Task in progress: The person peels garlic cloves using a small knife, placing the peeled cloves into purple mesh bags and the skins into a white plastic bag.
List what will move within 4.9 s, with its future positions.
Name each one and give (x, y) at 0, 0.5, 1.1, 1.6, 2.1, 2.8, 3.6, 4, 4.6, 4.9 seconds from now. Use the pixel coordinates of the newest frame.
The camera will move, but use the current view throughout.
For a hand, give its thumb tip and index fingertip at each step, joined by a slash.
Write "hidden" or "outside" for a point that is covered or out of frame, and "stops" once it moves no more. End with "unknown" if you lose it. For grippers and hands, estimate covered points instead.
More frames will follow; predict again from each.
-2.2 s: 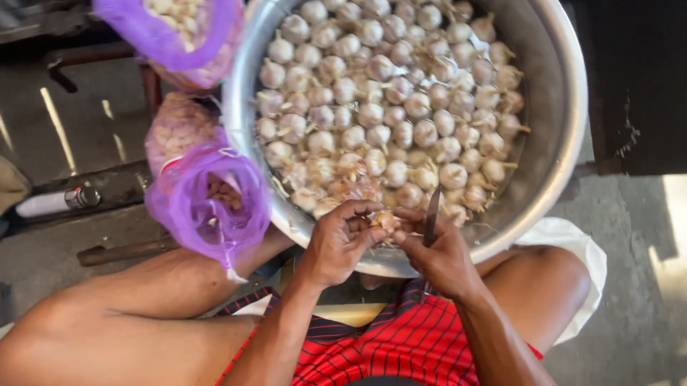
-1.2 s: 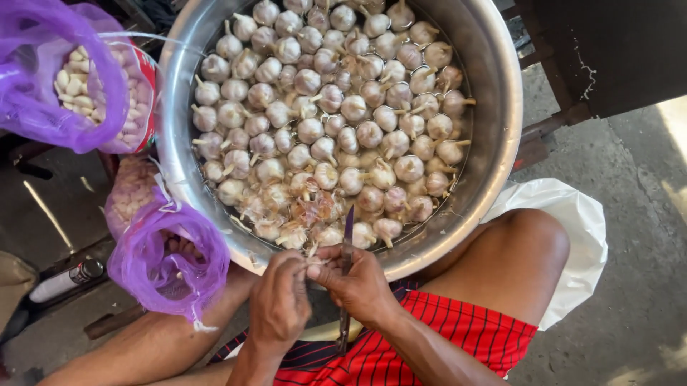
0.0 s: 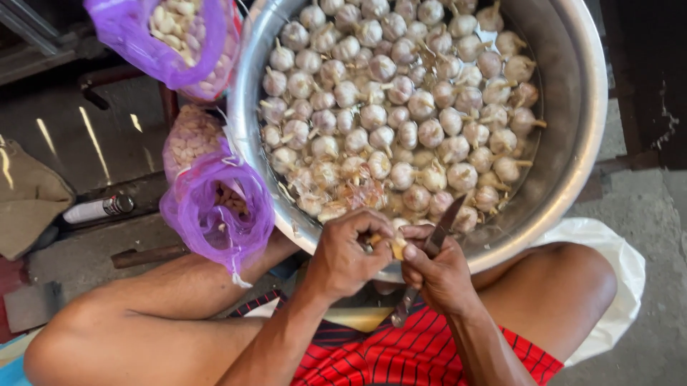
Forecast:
small knife: (428, 257) (437, 256) (433, 255) (440, 256) (445, 261) (445, 259) (283, 205) (408, 234) (423, 252) (424, 251)
garlic clove: (396, 248) (406, 239) (407, 239) (409, 240) (409, 244) (435, 222) (238, 212) hidden hidden hidden
garlic clove: hidden hidden hidden hidden hidden hidden hidden (372, 223) (403, 229) (407, 232)
left hand: (388, 243)/(392, 240) (397, 233)/(399, 228) (386, 236)/(380, 256) (387, 239)/(392, 243) (393, 248)/(396, 253) (378, 236)/(369, 214) (352, 217)/(353, 218) (373, 207)/(379, 212) (401, 244)/(404, 227) (402, 242)/(405, 232)
right hand: (405, 249)/(405, 234) (414, 240)/(413, 233) (419, 232)/(411, 228) (412, 245)/(408, 235) (405, 255)/(411, 239) (446, 220)/(420, 221) (234, 222)/(249, 199) (374, 226)/(383, 222) (410, 209)/(411, 232) (408, 218)/(418, 238)

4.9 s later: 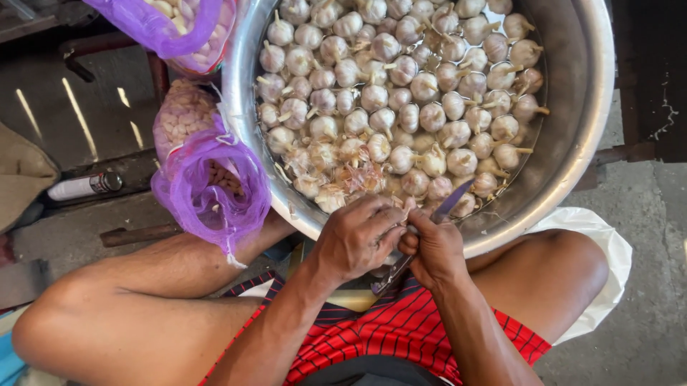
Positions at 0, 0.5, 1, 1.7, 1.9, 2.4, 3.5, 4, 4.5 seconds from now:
small knife: (423, 237) (430, 234) (440, 239) (443, 240) (444, 241) (452, 236) (456, 240) (446, 241) (459, 241)
garlic clove: (408, 218) (405, 221) (408, 216) (411, 223) (404, 224) (411, 211) (416, 215) (421, 207) (417, 206)
left hand: (404, 228)/(407, 217) (397, 218)/(395, 224) (377, 210)/(381, 219) (398, 223)/(401, 227) (395, 217)/(395, 221) (396, 214)/(398, 206) (371, 218)/(366, 213) (397, 218)/(402, 218) (399, 210)/(399, 216)
right hand: (408, 204)/(418, 224) (418, 209)/(415, 227) (418, 219)/(411, 204) (407, 227)/(413, 219) (403, 229)/(403, 218) (423, 218)/(425, 203) (420, 227)/(423, 209) (427, 219)/(430, 213) (419, 220)/(432, 211)

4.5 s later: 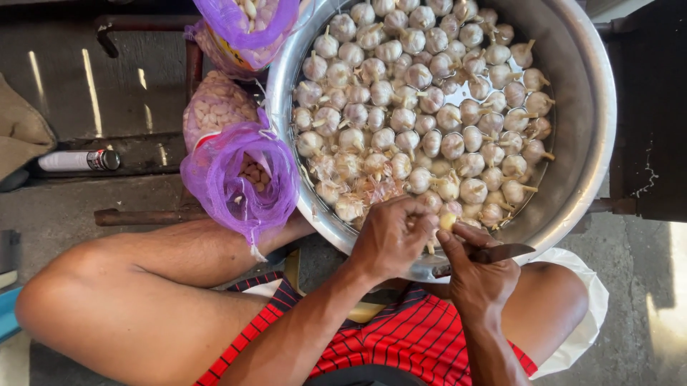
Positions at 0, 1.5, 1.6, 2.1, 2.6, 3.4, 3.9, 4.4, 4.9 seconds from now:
small knife: (481, 257) (619, 347) (618, 356) (592, 360) (590, 368) (577, 381) outside outside outside
clump of wet garlic skins: (379, 190) (367, 201) (362, 203) (390, 228) (379, 221) (466, 134) (586, 332) (539, 306) (539, 306)
left hand: (433, 220)/(430, 227) (388, 206)/(407, 185) (377, 197)/(392, 194) (388, 236)/(408, 226) (389, 237)/(395, 221) (484, 154)/(492, 155) (600, 340)/(624, 337) (594, 347)/(544, 353) (594, 367)/(578, 369)
right hand: (445, 233)/(457, 227) (602, 311)/(598, 305) (604, 319)/(602, 315) (596, 326)/(595, 322) (592, 336)/(589, 334) (578, 353)/(573, 350) (559, 382)/(554, 380) (537, 385)/(525, 385) (508, 380)/(506, 384)

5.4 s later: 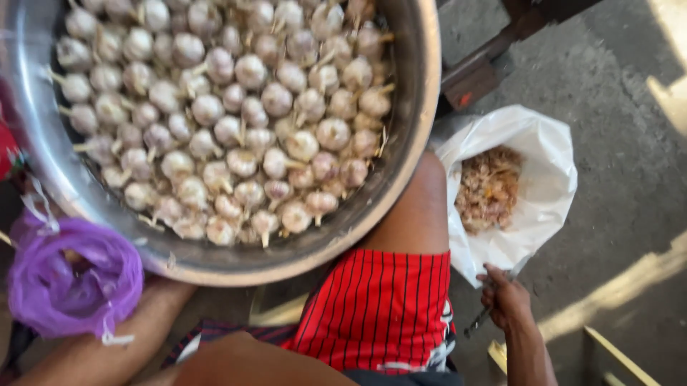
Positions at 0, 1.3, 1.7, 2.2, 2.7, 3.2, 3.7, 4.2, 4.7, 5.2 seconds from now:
small knife: (488, 311) (385, 280) (252, 233) (227, 237) (227, 249) (216, 238) (202, 282) (200, 276) (200, 245) (256, 212)
garlic bulb: hidden (236, 198) (179, 235) (194, 245) (204, 253) (191, 243) (182, 266) (169, 263) (185, 230) (175, 194)
right hand: (489, 265)/(486, 264) (354, 235)/(350, 206) (218, 244)/(210, 203) (211, 258)/(209, 227) (199, 270)/(211, 243) (185, 265)/(195, 239) (179, 295)/(163, 255) (190, 278)/(169, 241) (199, 249)/(173, 212) (239, 183)/(225, 154)

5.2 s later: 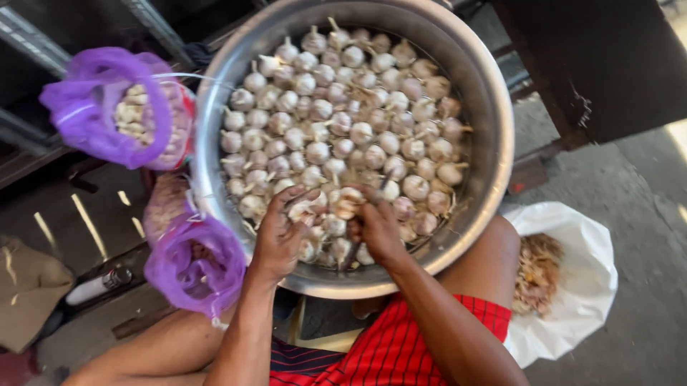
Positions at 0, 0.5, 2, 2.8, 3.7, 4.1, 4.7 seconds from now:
small knife: (360, 238) (338, 242) (401, 242) (579, 317) (332, 260) (339, 262) (338, 265)
garlic bulb: (311, 208) (316, 223) (304, 244) (432, 249) (296, 255) (303, 262) (303, 270)
left hand: (311, 221)/(306, 195) (302, 200)/(302, 187) (291, 205)/(294, 204) (443, 212)/(458, 216) (309, 253)/(304, 225) (311, 253)/(312, 236) (315, 261)/(313, 242)
right hand: (356, 211)/(347, 189) (323, 241)/(324, 219) (382, 221)/(373, 213) (556, 291)/(567, 292) (321, 266)/(323, 229) (329, 267)/(326, 236) (330, 269)/(322, 257)

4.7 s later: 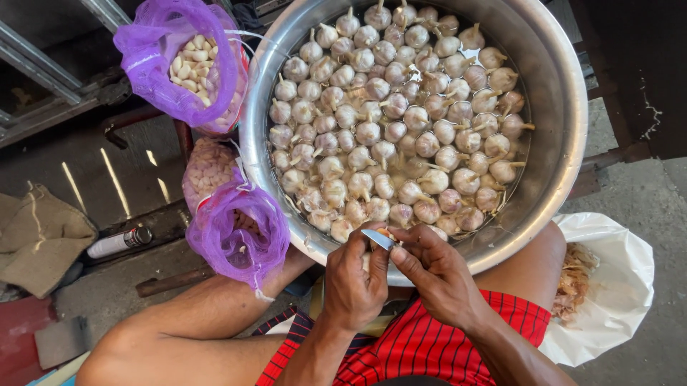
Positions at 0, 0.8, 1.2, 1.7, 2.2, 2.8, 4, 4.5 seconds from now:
small knife: (403, 251) (391, 256) (398, 261) (428, 276) (435, 256) stops
garlic bulb: (370, 253) (368, 263) (366, 268) (360, 252) (359, 254) (354, 255) hidden (346, 263)
left hand: (385, 245)/(382, 226) (381, 255)/(377, 235) (381, 257)/(376, 238) (383, 251)/(388, 224) (391, 260)/(387, 234) (382, 254)/(385, 233) (382, 249)/(384, 244) (373, 254)/(380, 255)
right hand: (395, 255)/(383, 241) (385, 261)/(387, 254) (392, 263)/(385, 255) (407, 236)/(410, 242) (401, 246)/(408, 237) (401, 256)/(404, 223) (410, 245)/(398, 239) (405, 247)/(398, 239)

